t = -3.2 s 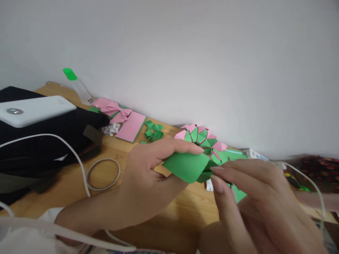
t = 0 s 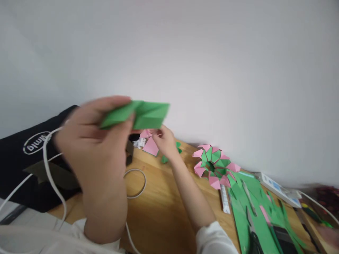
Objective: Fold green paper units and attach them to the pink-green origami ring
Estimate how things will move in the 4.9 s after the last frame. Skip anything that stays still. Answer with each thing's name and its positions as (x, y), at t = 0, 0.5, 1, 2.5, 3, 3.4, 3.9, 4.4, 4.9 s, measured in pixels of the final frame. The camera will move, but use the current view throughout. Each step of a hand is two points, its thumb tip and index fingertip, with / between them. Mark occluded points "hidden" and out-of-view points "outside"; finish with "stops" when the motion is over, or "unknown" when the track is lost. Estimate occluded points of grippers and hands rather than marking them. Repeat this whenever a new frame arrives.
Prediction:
folded green paper unit: (138, 115) (219, 161) (224, 164) (227, 168) (217, 181) (218, 165) (220, 162) (225, 174) (217, 174)
left hand: (127, 110)/(122, 95) (211, 152)/(225, 148) (218, 162)/(237, 157) (226, 160)/(228, 153) (220, 163)/(216, 177) (217, 162)/(220, 162) (218, 161)/(224, 161) (218, 157)/(239, 166) (217, 167)/(221, 168)
right hand: (149, 130)/(149, 129) (224, 170)/(243, 151) (226, 170)/(248, 154) (235, 166)/(254, 153) (214, 174)/(219, 153) (223, 167)/(230, 145) (230, 165)/(230, 158) (234, 167)/(234, 167) (227, 165)/(225, 166)

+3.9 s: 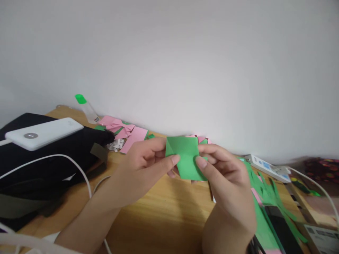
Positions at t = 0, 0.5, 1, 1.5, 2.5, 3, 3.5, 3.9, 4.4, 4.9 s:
folded green paper unit: (185, 157) (188, 172) (184, 173) (182, 170) (184, 164) (188, 160) (181, 155) (174, 147) (176, 151) (186, 169)
left hand: (182, 157)/(189, 156) (177, 153)/(199, 161) (185, 163)/(189, 164) (184, 158)/(182, 174) (184, 149)/(174, 169) (185, 157)/(185, 164) (183, 149)/(185, 159) (177, 141)/(182, 149) (180, 145)/(182, 148) (184, 163)/(200, 152)
right hand: (198, 159)/(195, 150) (204, 160)/(199, 161) (195, 160)/(193, 161) (191, 156)/(189, 162) (180, 171)/(188, 176) (189, 154)/(190, 162) (189, 152)/(185, 148) (172, 159)/(175, 138) (189, 152)/(181, 142) (191, 155)/(190, 167)

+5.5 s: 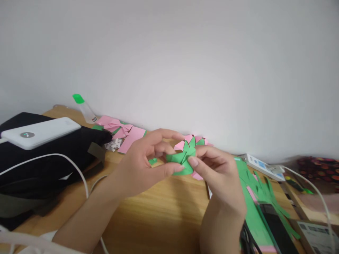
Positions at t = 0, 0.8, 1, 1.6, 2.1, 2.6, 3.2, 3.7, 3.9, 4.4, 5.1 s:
folded green paper unit: (182, 162) (183, 142) (186, 149) (185, 155) (185, 162) (196, 192) (204, 184) (199, 164) (198, 160) (199, 164) (206, 170)
left hand: (182, 166)/(185, 142) (183, 155)/(187, 137) (183, 156)/(188, 141) (180, 153)/(183, 157) (179, 156)/(180, 170) (188, 184)/(178, 200) (201, 182)/(185, 213) (196, 168)/(187, 191) (193, 163)/(187, 186) (198, 167)/(191, 192) (205, 177)/(199, 195)
right hand: (187, 157)/(189, 164) (185, 156)/(179, 146) (189, 159)/(183, 150) (183, 158)/(186, 161) (181, 164)/(188, 168) (191, 198)/(199, 208) (203, 189)/(206, 196) (205, 169)/(203, 190) (198, 172)/(200, 193) (199, 178)/(202, 199) (215, 171)/(208, 193)

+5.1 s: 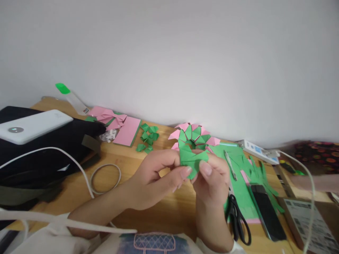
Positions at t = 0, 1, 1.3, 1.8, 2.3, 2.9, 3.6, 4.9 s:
folded green paper unit: (192, 161) (190, 172) (193, 166) (190, 163) (187, 160) (189, 163) (187, 158) (185, 150)
left hand: (190, 168)/(184, 185) (188, 168)/(175, 186) (186, 165)/(176, 182) (183, 163)/(173, 181) (180, 160)/(173, 177) (182, 162)/(176, 182) (180, 159)/(173, 180) (180, 153)/(178, 170)
right hand: (201, 162)/(193, 183) (189, 156)/(197, 177) (213, 152)/(195, 179) (202, 158)/(203, 186) (199, 158)/(202, 180) (199, 161)/(203, 185) (197, 162)/(198, 177) (185, 153)/(186, 153)

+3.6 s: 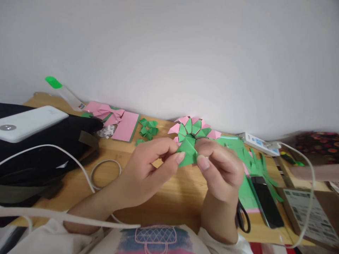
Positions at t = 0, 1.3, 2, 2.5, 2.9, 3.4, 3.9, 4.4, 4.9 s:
folded green paper unit: (188, 152) (185, 143) (185, 155) (187, 159) (188, 160) (190, 162) (190, 157) (188, 156) hidden
left hand: (180, 153)/(173, 175) (180, 147)/(178, 164) (179, 157)/(188, 147) (182, 158)/(192, 156) (184, 157)/(193, 157) (186, 156)/(192, 159) (186, 154)/(191, 156) (184, 150)/(185, 158) unknown
right hand: (198, 156)/(199, 171) (185, 147)/(187, 147) (183, 160)/(187, 163) (187, 162)/(190, 167) (187, 162)/(191, 169) (188, 162)/(191, 167) (188, 159)/(189, 160) (189, 157)/(188, 157) unknown

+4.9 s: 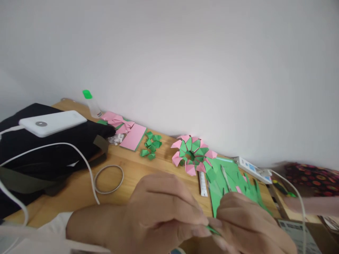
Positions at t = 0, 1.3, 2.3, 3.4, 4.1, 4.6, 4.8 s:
folded green paper unit: (212, 230) (154, 165) hidden (180, 178) (190, 190) (195, 198) (192, 209)
pink-green origami ring: (192, 155) (192, 155) (192, 152) (186, 174) stops
left hand: (207, 225)/(219, 234) (156, 168)/(155, 161) (145, 173)/(148, 169) (176, 172)/(169, 177) (191, 186)/(189, 181) (193, 191)/(189, 186) (186, 198)/(188, 198)

